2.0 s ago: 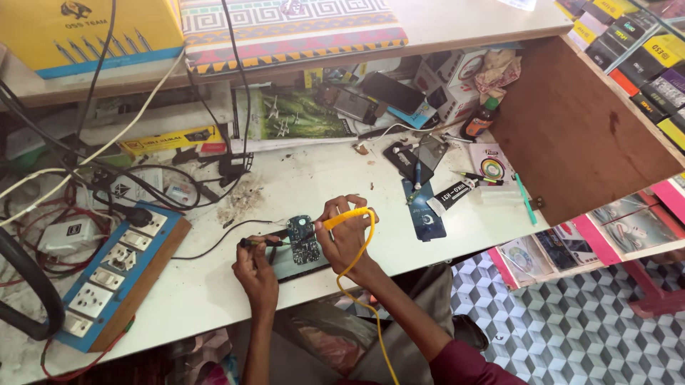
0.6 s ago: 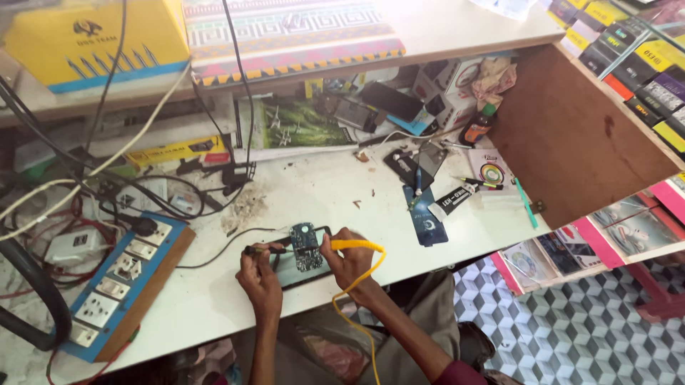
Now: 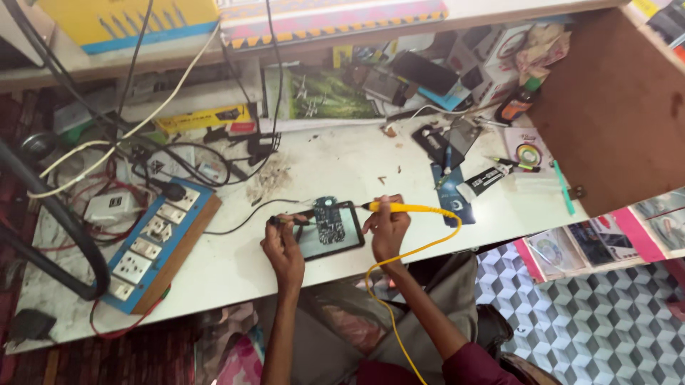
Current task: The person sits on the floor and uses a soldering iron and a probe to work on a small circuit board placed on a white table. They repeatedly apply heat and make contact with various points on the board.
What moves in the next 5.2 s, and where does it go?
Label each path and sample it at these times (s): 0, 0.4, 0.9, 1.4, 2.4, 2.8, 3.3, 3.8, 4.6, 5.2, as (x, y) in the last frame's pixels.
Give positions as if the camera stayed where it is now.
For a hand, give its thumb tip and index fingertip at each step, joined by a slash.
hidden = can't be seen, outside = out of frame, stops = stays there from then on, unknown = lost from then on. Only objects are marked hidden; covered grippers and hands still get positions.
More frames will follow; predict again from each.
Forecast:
yellow soldering iron: (390, 206) (395, 215) (392, 219) (368, 210) (392, 223) (397, 227) (396, 228) (397, 228) (393, 226) (392, 220)
right hand: (385, 197)/(376, 205) (396, 206)/(385, 213) (390, 208)/(381, 217) (351, 206)/(363, 213) (385, 215)/(379, 224) (388, 219)/(383, 230) (386, 218)/(384, 229) (393, 219)/(390, 229) (381, 218)/(383, 227) (378, 210)/(381, 222)

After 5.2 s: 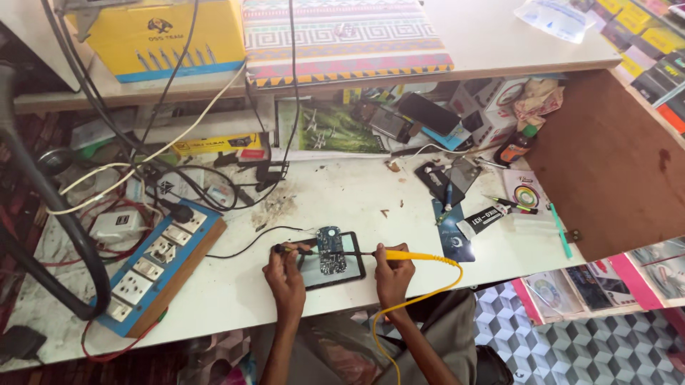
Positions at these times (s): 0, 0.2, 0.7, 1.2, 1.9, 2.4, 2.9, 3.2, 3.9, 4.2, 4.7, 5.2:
yellow soldering iron: (394, 255) (395, 254) (393, 259) (395, 261) (397, 256) (392, 247) (380, 273) (379, 267) (388, 262) (398, 253) stops
black and green probe tool: (293, 250) (293, 251) (291, 252) (292, 253) (293, 252) (269, 257) (268, 257) (271, 255) (282, 252) stops
small blue circuit board: (332, 250) (332, 250) (332, 250) (332, 250) (332, 254) (315, 266) (314, 259) (316, 254) stops
left hand: (293, 249)/(297, 247) (291, 251)/(295, 248) (293, 251)/(295, 248) (291, 250)/(294, 248) (294, 252)/(294, 249) (272, 255)/(273, 249) (269, 257)/(269, 251) (273, 255)/(274, 249) (283, 251)/(286, 249) stops
right hand: (381, 243)/(383, 256) (382, 245)/(383, 257) (385, 247)/(386, 258) (384, 250)/(387, 261) (387, 244)/(388, 254) (382, 237)/(383, 246) (365, 264)/(373, 271) (363, 258)/(370, 264) (375, 250)/(379, 260) (388, 241)/(389, 253) (384, 244)/(386, 255) (383, 246)/(388, 257)

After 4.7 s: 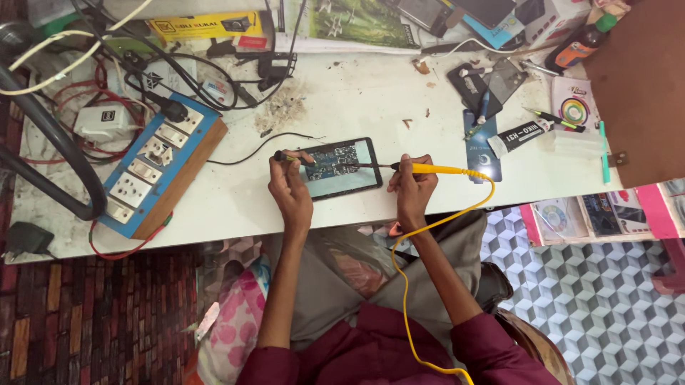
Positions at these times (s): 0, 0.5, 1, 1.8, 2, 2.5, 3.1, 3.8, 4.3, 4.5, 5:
yellow soldering iron: (417, 168) (418, 169) (418, 171) (418, 172) (419, 174) (418, 174) (418, 175) (423, 175) (420, 177) (421, 177) (416, 181)

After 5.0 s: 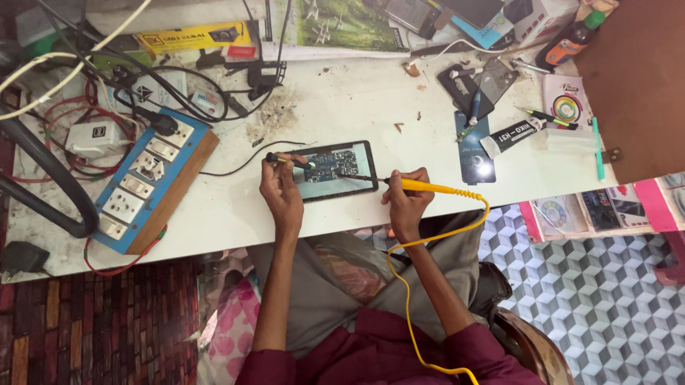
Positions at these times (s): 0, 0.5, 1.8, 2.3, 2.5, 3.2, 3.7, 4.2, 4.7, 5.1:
yellow soldering iron: (410, 185) (403, 203) (391, 223) (388, 221) (386, 222) (394, 219) (405, 204) (397, 180) (398, 176) (385, 186)
right hand: (396, 171)/(402, 181) (383, 184)/(393, 195) (374, 207)/(382, 214) (371, 205)/(381, 210) (369, 206)/(379, 213) (377, 200)/(389, 211) (389, 186)/(395, 195) (381, 163)/(384, 176) (386, 167)/(386, 157) (365, 171)/(375, 162)

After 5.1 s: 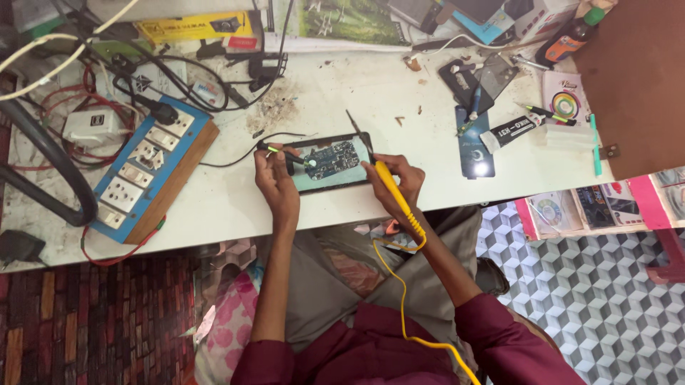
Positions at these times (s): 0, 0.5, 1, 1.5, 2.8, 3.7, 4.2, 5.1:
yellow soldering iron: (385, 178) (397, 173) (400, 169) (405, 167) (402, 170) (405, 170) (408, 170) (402, 154)
right hand: (365, 163)/(376, 154) (378, 160)/(382, 155) (382, 152)/(384, 165) (389, 150)/(388, 164) (383, 151)/(386, 167) (389, 150)/(386, 163) (392, 148)/(390, 165) (385, 154)/(393, 136)

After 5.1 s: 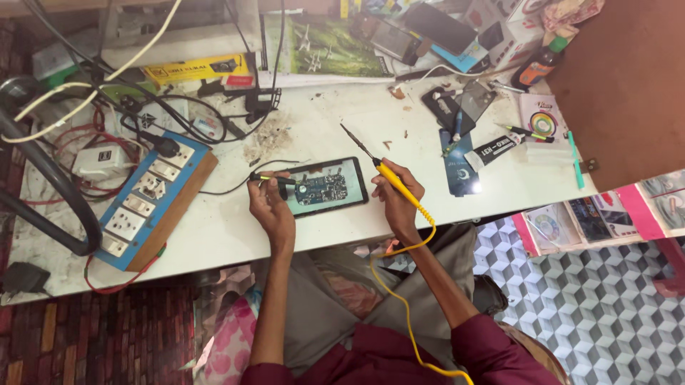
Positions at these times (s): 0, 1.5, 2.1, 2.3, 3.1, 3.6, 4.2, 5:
yellow soldering iron: (391, 176) (409, 189) (408, 180) (399, 178) (401, 180) (414, 182) stops
right hand: (375, 177)/(382, 160) (395, 172)/(395, 186) (396, 170)/(399, 164) (384, 175)/(393, 167) (387, 177)/(389, 172) (405, 174)/(397, 179) (406, 175)/(406, 171) (404, 173)/(399, 175)

